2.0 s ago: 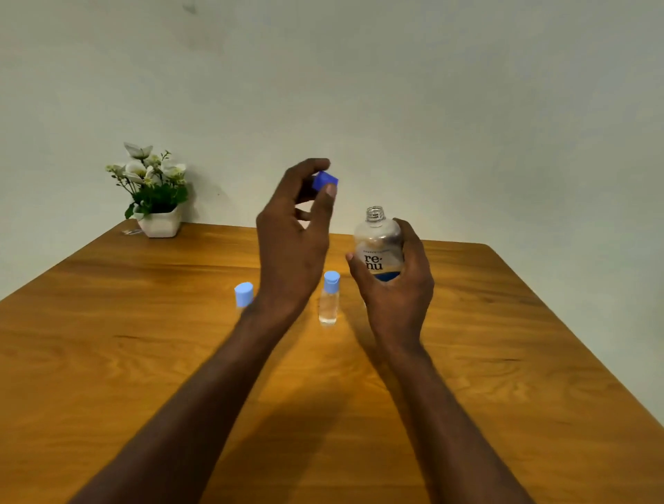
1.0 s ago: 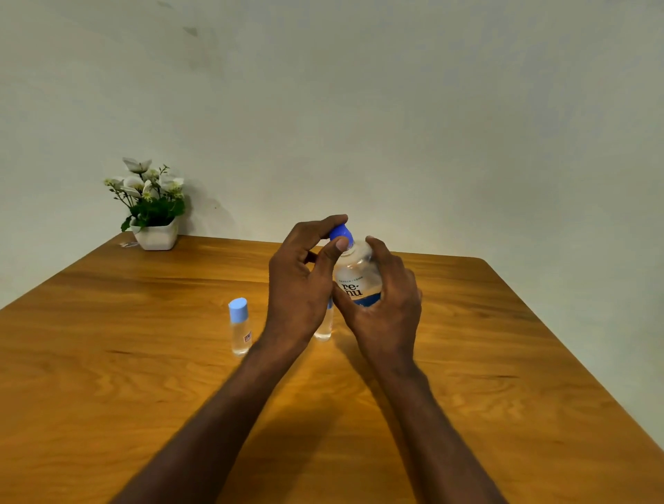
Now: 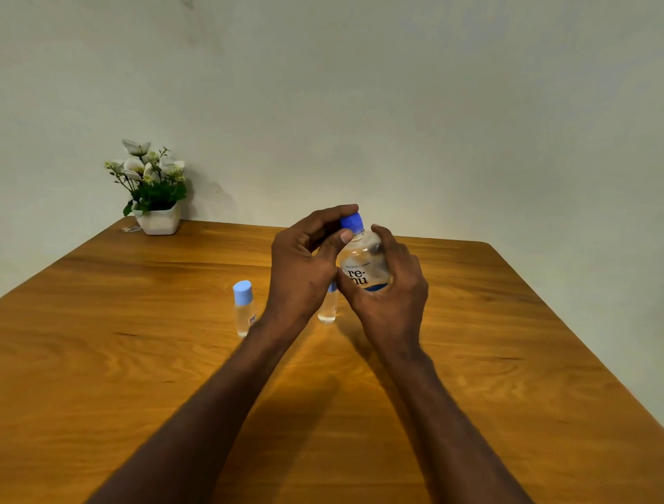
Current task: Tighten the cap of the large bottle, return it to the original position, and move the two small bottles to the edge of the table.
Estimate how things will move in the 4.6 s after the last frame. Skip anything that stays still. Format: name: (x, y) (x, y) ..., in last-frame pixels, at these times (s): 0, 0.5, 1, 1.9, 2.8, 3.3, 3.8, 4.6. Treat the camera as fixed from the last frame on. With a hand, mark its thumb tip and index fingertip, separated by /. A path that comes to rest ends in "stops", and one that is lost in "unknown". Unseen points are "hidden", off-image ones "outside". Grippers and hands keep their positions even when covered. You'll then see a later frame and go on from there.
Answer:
large clear Renu solution bottle: (366, 270) (371, 272) (364, 280) (369, 279) (345, 199) (235, 205) (211, 210) (217, 202)
dark blue bottle cap: (352, 222) (368, 222) (357, 231) (369, 227) (353, 136) (233, 164) (207, 171) (214, 166)
left hand: (344, 234)/(348, 207) (357, 234)/(364, 204) (359, 246)/(358, 218) (360, 246)/(350, 202) (178, 252)/(189, 249) (177, 253)/(186, 250) (182, 255)/(191, 249) (186, 257)/(194, 255)
right hand: (336, 269)/(378, 228) (342, 262)/(387, 227) (333, 271)/(374, 235) (340, 264)/(381, 232) (322, 179)/(359, 153) (216, 203)/(235, 173) (195, 211)/(213, 183) (217, 208)/(227, 181)

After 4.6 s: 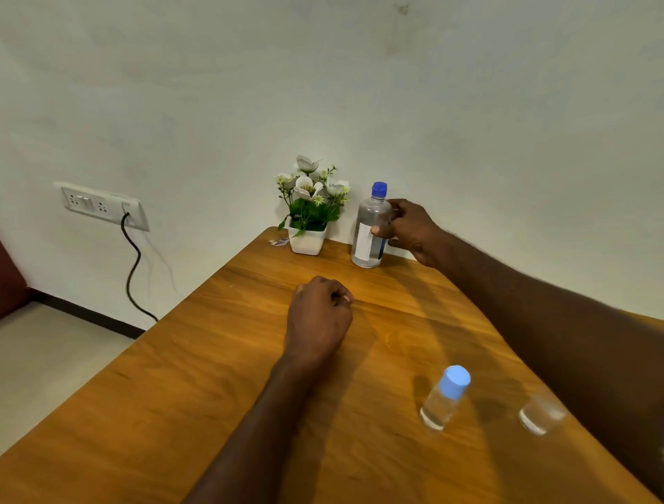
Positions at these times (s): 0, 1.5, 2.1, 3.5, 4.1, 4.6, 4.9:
small clear bottle with light blue cap: (544, 414) (609, 393) outside outside stops
left hand: (343, 293)/(351, 292) (550, 427)/(569, 432) (595, 342)/(599, 350) (586, 330)/(589, 326) (626, 405)/(625, 406) (401, 382)/(402, 365) (393, 389)/(381, 368)
right hand: (373, 237)/(383, 205) (590, 398)/(613, 383) outside (649, 319)/outside outside (473, 422)/(491, 378) (417, 408)/(452, 390)

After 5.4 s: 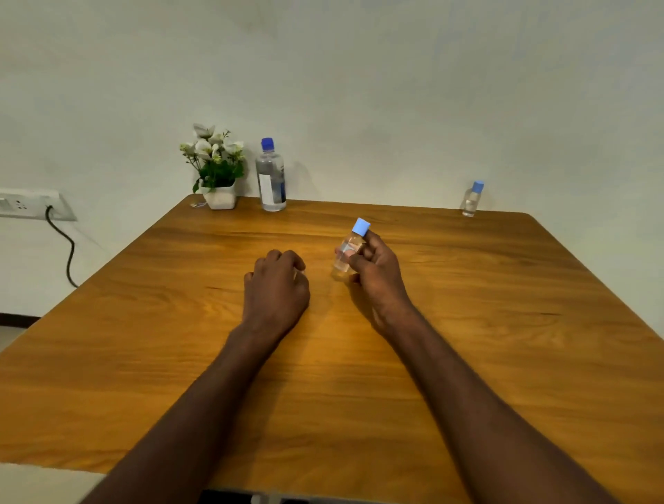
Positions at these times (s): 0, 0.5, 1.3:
small clear bottle with light blue cap: (351, 249) (481, 226) (487, 199)
left hand: (299, 273)/(301, 265) (413, 248)/(411, 241) (425, 230)/(417, 226)
right hand: (346, 251)/(348, 231) (471, 226)/(479, 212) (488, 210)/(493, 203)

